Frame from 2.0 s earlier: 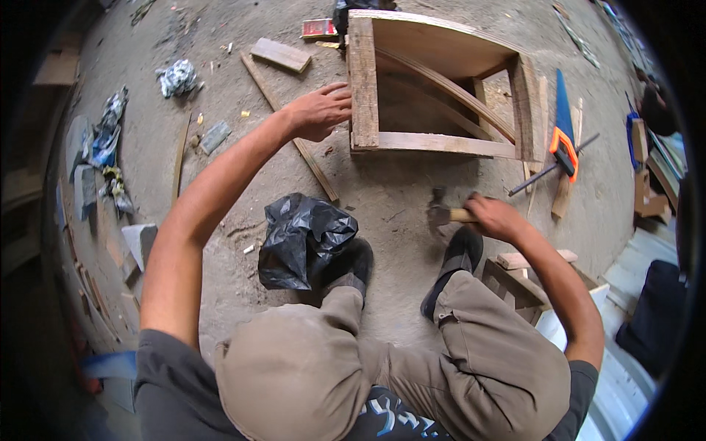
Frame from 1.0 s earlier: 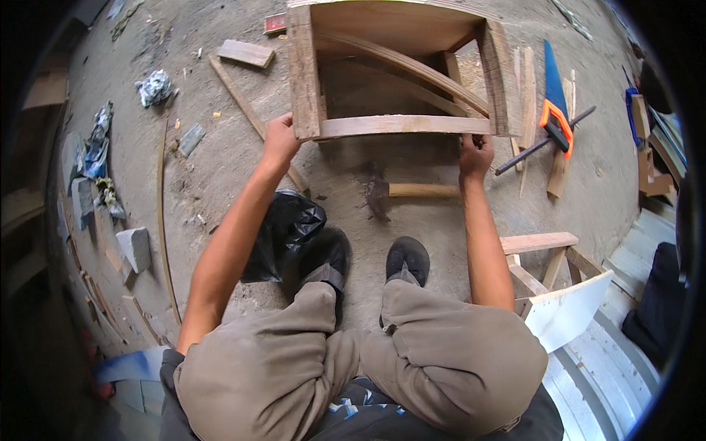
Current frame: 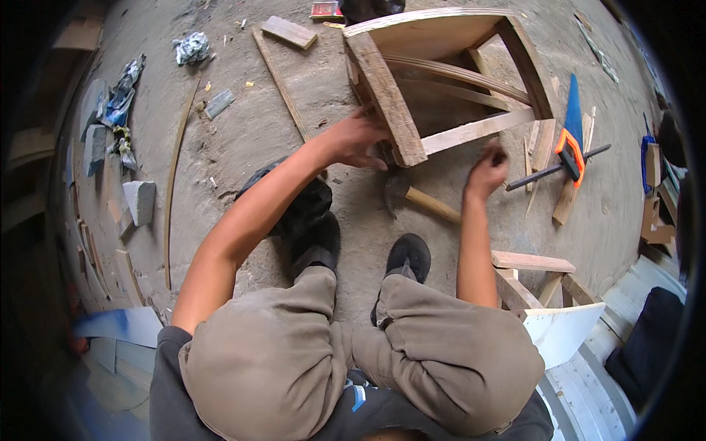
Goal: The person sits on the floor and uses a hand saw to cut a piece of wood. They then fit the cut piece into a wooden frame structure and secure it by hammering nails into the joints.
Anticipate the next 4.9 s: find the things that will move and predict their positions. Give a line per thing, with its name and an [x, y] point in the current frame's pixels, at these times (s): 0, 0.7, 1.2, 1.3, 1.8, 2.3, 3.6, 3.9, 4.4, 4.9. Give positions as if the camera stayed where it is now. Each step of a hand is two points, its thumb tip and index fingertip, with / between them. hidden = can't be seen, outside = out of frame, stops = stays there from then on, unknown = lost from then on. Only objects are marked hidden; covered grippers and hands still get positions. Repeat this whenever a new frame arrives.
black plastic bag: [296, 201] [296, 201] [296, 201] [296, 201] [296, 201] [296, 201] [296, 201] [296, 201] [279, 195] [283, 197]
left hand: [384, 161]/[398, 132] [391, 164]/[409, 136] [393, 158]/[405, 140] [394, 159]/[405, 143] [390, 154]/[399, 144] [386, 155]/[397, 145] [341, 158]/[342, 145] [285, 199]/[284, 194] [284, 203]/[280, 179] [280, 199]/[277, 186]
right hand: [492, 141]/[488, 146] [428, 149]/[426, 148] [426, 150]/[425, 149] [425, 150]/[424, 149] [423, 149]/[422, 150] [436, 138]/[435, 135] [426, 163]/[431, 160] [303, 205]/[297, 198] [296, 187]/[291, 184] [290, 192]/[289, 187]

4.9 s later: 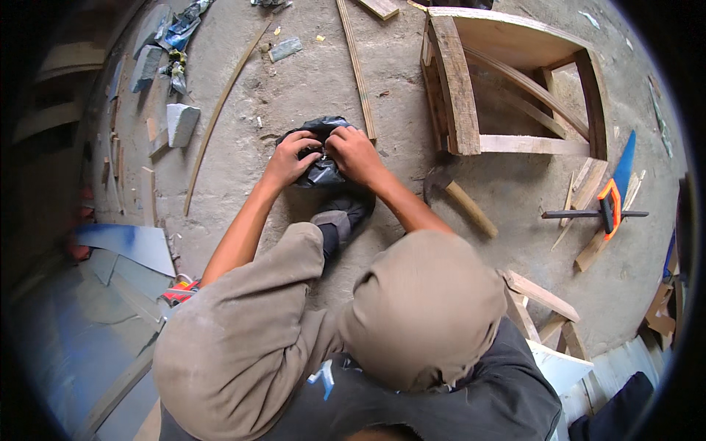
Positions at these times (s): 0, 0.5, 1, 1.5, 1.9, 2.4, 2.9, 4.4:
black plastic bag: [322, 154] [321, 155] [320, 159] [336, 159] [329, 164] [314, 161] stops
black plastic bag: outside outside outside outside outside outside outside [278, 55]
left hand: [318, 156]/[318, 143] [334, 142]/[336, 134] [325, 136]/[329, 126] [330, 163]/[332, 158] [349, 152]/[351, 147] [420, 40]/[420, 7] outside [243, 77]/[248, 72]
right hand: [330, 152]/[330, 146] [340, 137]/[341, 136] [344, 164]/[336, 154] [350, 172]/[349, 154] [366, 177]/[370, 161] [393, 123]/[405, 115] [391, 86]/[396, 84] [332, 73]/[325, 55]

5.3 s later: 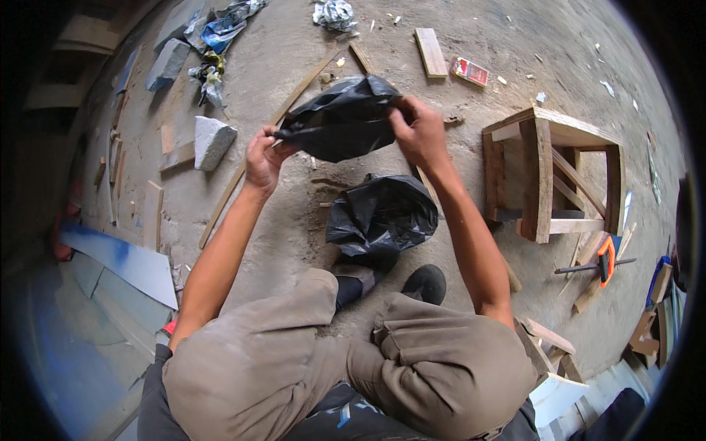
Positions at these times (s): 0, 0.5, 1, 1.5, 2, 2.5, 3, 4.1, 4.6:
black plastic bag: [342, 118] [366, 140] [365, 142] [366, 143] [367, 141] [367, 138] [367, 137] [378, 151] [378, 151]
left hand: [275, 138]/[282, 131] [351, 148]/[349, 134] [345, 159]/[342, 140] [354, 167]/[361, 150] [357, 165]/[361, 157] [370, 157]/[368, 147] [366, 155]/[365, 151] [484, 216]/[499, 204] [484, 214]/[493, 209]
right hand: [393, 113]/[395, 109] [371, 149]/[369, 141] [373, 154]/[372, 154] [374, 154]/[376, 156] [381, 157]/[386, 162] [384, 140]/[384, 143] [384, 146]/[381, 143] [498, 254]/[503, 253] [508, 230]/[511, 231]

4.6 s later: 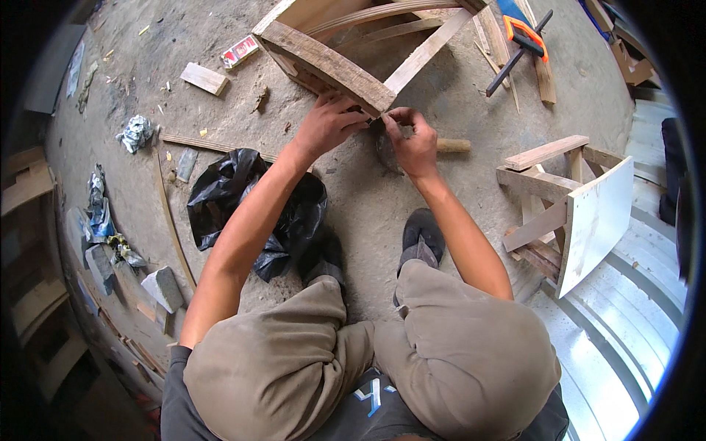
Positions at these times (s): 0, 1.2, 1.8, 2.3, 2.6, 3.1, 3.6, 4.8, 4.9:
claw hammer with wooden handle: [439, 146] [439, 146] [439, 146] [439, 146] [439, 146] [439, 146] [414, 150] stops
wooden frame with diagonal braces: [359, 39] [368, 47] stops
right hand: [388, 118]/[394, 115] [381, 118]/[385, 108] [380, 122]/[382, 117] [380, 123]/[379, 114] [382, 129]/[380, 118] [410, 140]/[405, 118] [417, 160]/[421, 147] [405, 160]/[407, 155] [408, 160]/[409, 157]

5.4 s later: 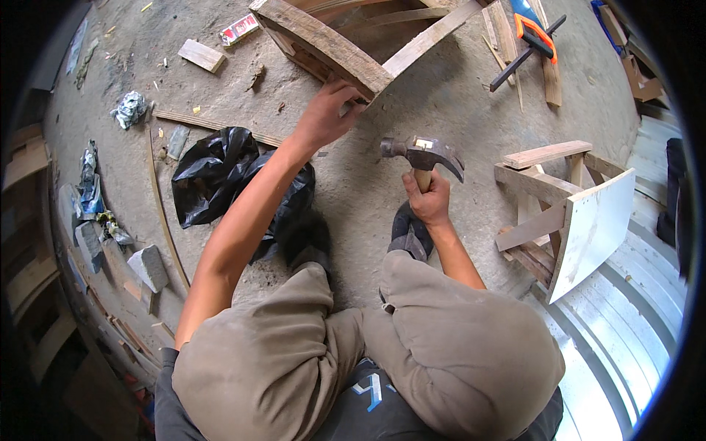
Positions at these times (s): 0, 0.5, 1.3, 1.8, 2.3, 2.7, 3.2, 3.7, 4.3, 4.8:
claw hammer with wooden handle: [422, 168] [414, 177] [381, 175] [387, 177] [398, 164] [410, 140] [414, 155] [410, 159] [411, 149] [429, 142]
left hand: [362, 107]/[360, 97] [385, 150]/[387, 148] [357, 154]/[355, 147] [355, 158]/[361, 159] [325, 138]/[337, 139] [322, 131]/[331, 127] [369, 155]/[385, 152] [377, 155]/[389, 154] [317, 132]/[326, 130] [327, 137]/[336, 131]
right hand: [401, 175]/[412, 180] [390, 182]/[396, 167] [378, 192]/[375, 183] [405, 220]/[393, 180] [384, 167]/[397, 150] [422, 122]/[417, 128] [450, 131]/[433, 137] [442, 138]/[424, 139] [400, 145]/[407, 135] [443, 123]/[437, 128]

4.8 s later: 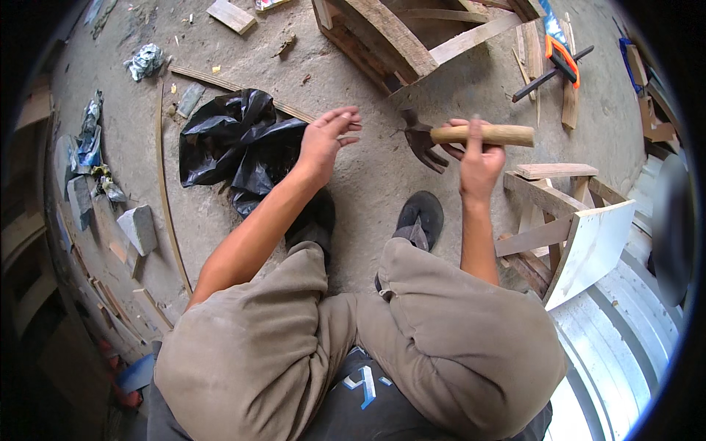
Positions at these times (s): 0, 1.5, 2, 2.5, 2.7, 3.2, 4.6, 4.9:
claw hammer with wooden handle: [452, 136] [404, 160] [451, 146] stops
wooden frame with diagonal braces: [417, 30] [417, 30] [417, 30] [413, 16] [409, 15] [403, 20] [391, 20] [398, 26]
left hand: [349, 115]/[357, 111] [368, 117]/[383, 129] [371, 101]/[374, 89] [374, 99]/[394, 72] [375, 99]/[392, 80] [374, 96]/[387, 82] [377, 98]/[380, 79] [377, 99]/[377, 69]
right hand: [468, 120]/[460, 124] [409, 183]/[432, 167] [432, 166]/[434, 170] [433, 164]/[437, 165] [436, 161]/[439, 164] [451, 166]/[464, 155] [483, 30]/[485, 28] [484, 31]/[488, 28]

